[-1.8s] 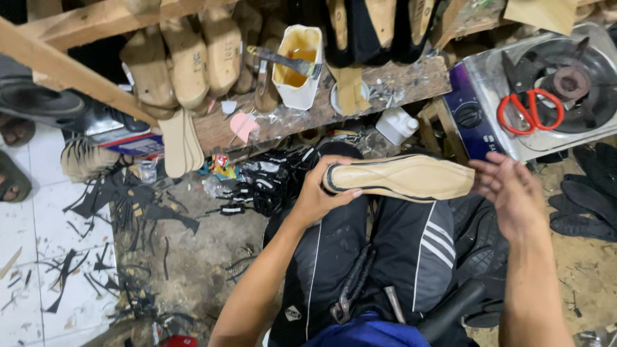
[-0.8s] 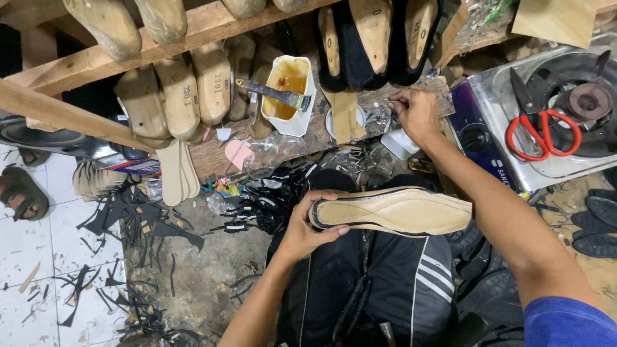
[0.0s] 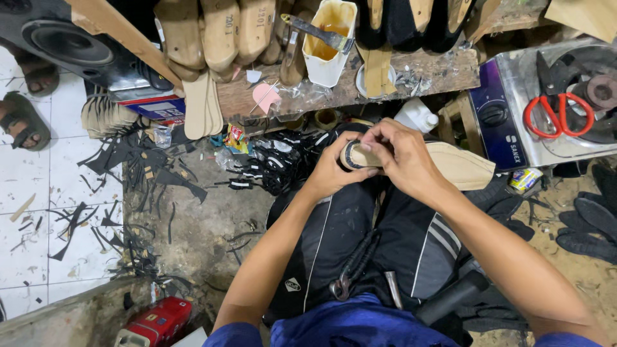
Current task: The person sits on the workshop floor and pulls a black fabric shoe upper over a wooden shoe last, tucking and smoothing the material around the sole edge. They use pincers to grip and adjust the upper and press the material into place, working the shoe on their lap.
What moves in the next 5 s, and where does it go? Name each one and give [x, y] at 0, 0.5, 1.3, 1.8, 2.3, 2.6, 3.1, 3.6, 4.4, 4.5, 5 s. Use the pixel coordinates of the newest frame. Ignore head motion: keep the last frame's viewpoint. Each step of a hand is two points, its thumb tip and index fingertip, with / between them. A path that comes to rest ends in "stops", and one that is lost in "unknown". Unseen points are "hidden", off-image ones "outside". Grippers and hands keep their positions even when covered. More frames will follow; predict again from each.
wooden shoe last with insole: [429, 164] [429, 166] [426, 165] [413, 159] [417, 160] [429, 155] [410, 158] [426, 160] [421, 159] [444, 156] [404, 209]
black-handled cobbler's hammer: [442, 304] [442, 304] [442, 304] [442, 304] [424, 248] [406, 169] [422, 182] [388, 167] [492, 336] stops
left hand: [373, 173]/[367, 140] [373, 176]/[368, 143] [366, 175]/[365, 141] [369, 168]/[362, 136] [373, 169]/[368, 136] [372, 168]/[368, 134] [372, 169]/[368, 139] [368, 168]/[367, 135] [439, 194]/[489, 157] [457, 197]/[481, 133] [364, 147]/[437, 162]
right hand: [369, 144]/[368, 141] [362, 147]/[364, 144] [361, 156]/[356, 148] [404, 206]/[413, 192] [434, 266]/[437, 237] [396, 193]/[404, 173] [397, 192]/[400, 187] [384, 188]/[399, 174] [413, 252]/[414, 239] [430, 245]/[460, 226] [390, 265]/[432, 250]

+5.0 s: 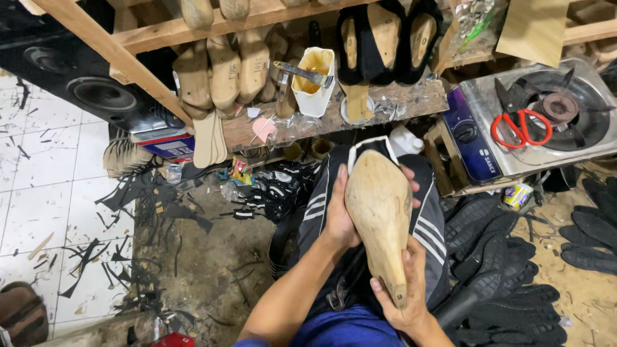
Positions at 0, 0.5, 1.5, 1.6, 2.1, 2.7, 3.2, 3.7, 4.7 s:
wooden shoe last with insole: [380, 217] [378, 222] [326, 217] [319, 223] [321, 228] [346, 253] [343, 261] [342, 269] [325, 226]
red-handled scissors: [516, 119] [516, 119] [516, 119] [516, 119] [517, 124] [391, 241] [389, 246] [393, 245] [419, 255]
left hand: [338, 164]/[402, 173] [338, 172]/[396, 171] [309, 166]/[311, 161] [301, 169]/[305, 165] [303, 174]/[310, 171] [346, 201]/[350, 195] [352, 217]/[355, 207] [361, 237]/[363, 220] [288, 174]/[289, 164]
right hand: [377, 276]/[406, 252] [373, 278]/[402, 248] [446, 195]/[449, 175] [500, 147]/[506, 137] [507, 128]/[518, 114] [386, 254]/[397, 231] [386, 249]/[395, 241] [389, 257]/[401, 241] [382, 307]/[392, 253]

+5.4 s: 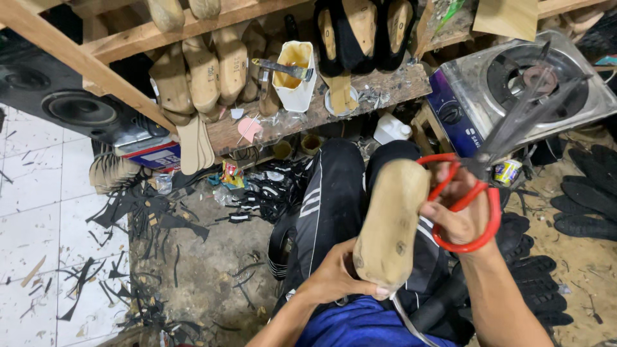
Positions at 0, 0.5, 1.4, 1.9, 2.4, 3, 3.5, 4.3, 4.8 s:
wooden shoe last with insole: [391, 224] [280, 154] [282, 146] [295, 150] [311, 183] [307, 183] [310, 180] [360, 190] [349, 183]
red-handled scissors: [482, 169] [387, 226] [387, 227] [438, 197] [483, 128] [480, 79] stops
left hand: [382, 291]/[385, 245] [349, 191]/[329, 168] [353, 204]/[335, 175] [339, 197]/[323, 171] [335, 218]/[324, 201] [335, 216]/[323, 201] [339, 213]/[325, 197] [412, 240]/[419, 227] [416, 200]/[431, 169]
right hand: [426, 206]/[438, 180] [377, 237]/[366, 216] [374, 228]/[386, 231] [419, 198]/[433, 205] [476, 140]/[496, 124] [472, 89]/[495, 65] [444, 123]/[451, 113] [412, 200]/[417, 195] [412, 186]/[414, 185]

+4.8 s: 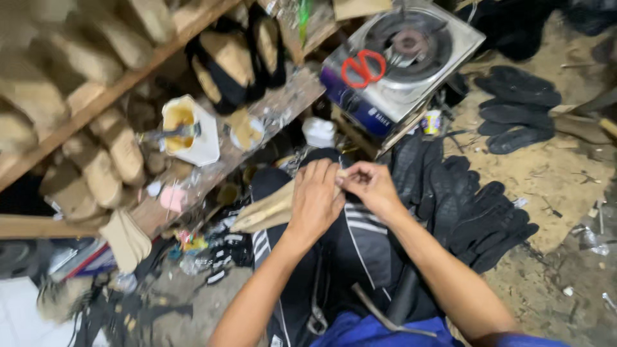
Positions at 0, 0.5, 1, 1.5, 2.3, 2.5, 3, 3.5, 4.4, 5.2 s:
wooden shoe last with insole: [281, 205] [302, 194] [297, 194] [294, 198] [294, 197] [292, 198] [287, 197] stops
black-handled cobbler's hammer: [403, 301] [403, 301] [403, 301] [409, 269] [315, 103] [301, 99] [308, 102] stops
metal lasting pincers: [318, 304] [318, 304] [318, 304] [318, 304] [318, 304] [318, 304] [318, 304] [334, 301] [360, 297] [401, 284]
left hand: [342, 196]/[339, 164] [322, 204]/[306, 177] [246, 224]/[244, 212] [244, 222]/[238, 214] [247, 234]/[238, 219] [246, 239]/[236, 223] [279, 257]/[270, 249] [338, 285]/[336, 263] [345, 305]/[348, 294] [287, 258]/[265, 239]
right hand: [339, 181]/[342, 179] [341, 176]/[345, 177] [344, 168]/[345, 168] [407, 250]/[411, 235] [320, 118]/[329, 97] [304, 112]/[315, 96] [356, 149]/[360, 145] [335, 224]/[335, 212] [377, 297]/[356, 286] [385, 244]/[378, 235]

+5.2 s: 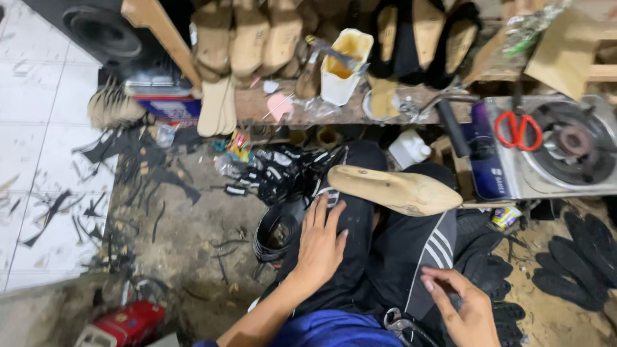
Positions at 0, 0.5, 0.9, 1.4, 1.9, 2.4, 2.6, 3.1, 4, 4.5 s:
stack of black shoe uppers: [277, 234] [277, 234] [279, 223] [280, 225] [270, 255] [271, 185] [297, 167] [313, 167] [232, 178] [253, 254]
black fabric shoe upper: hidden hidden hidden hidden hidden hidden hidden [342, 182] [508, 152] [545, 212]
left hand: [346, 233]/[343, 205] [290, 201]/[281, 192] [304, 243]/[289, 234] [288, 248]/[283, 237] [275, 268]/[271, 262] [294, 223]/[297, 191] [331, 213]/[326, 188] [323, 204]/[331, 189] [178, 181]/[201, 169] [260, 241]/[240, 215]
right hand: [431, 289]/[429, 276] [422, 229]/[424, 223] [426, 233]/[429, 229] [432, 235]/[435, 234] [428, 234]/[432, 230] [347, 248]/[358, 210] [338, 232]/[363, 200] [358, 236]/[389, 216] [491, 230]/[529, 217] [530, 246]/[549, 241]

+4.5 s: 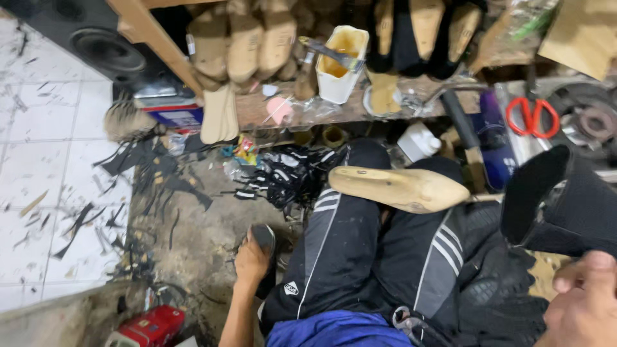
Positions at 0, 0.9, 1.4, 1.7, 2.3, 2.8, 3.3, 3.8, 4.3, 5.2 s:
wooden shoe last with insole: [399, 189] [399, 189] [399, 189] [399, 189] [399, 189] [399, 189] [399, 189] [397, 205] [398, 207] [429, 217]
stack of black shoe uppers: [262, 258] [281, 263] stops
black fabric shoe upper: [561, 204] [449, 263] [431, 233] [432, 232] [441, 242] [445, 241] [418, 198] [410, 206] [410, 207] [435, 211]
left hand: [268, 244]/[248, 220] [370, 265]/[367, 253] [366, 206]/[370, 187] [363, 211]/[363, 190] [412, 252]/[406, 225] [416, 260]/[415, 233] [327, 208]/[339, 184] [330, 203]/[335, 185] [332, 208]/[338, 184] [370, 225]/[381, 201]
right hand: [545, 242]/[567, 236] [505, 270]/[506, 263] [518, 233]/[500, 225] [526, 239]/[507, 229] [509, 243]/[494, 237] [515, 236]/[506, 236] [502, 214]/[506, 212] [485, 217]/[491, 221] [488, 221]/[495, 223] [505, 225]/[508, 227]

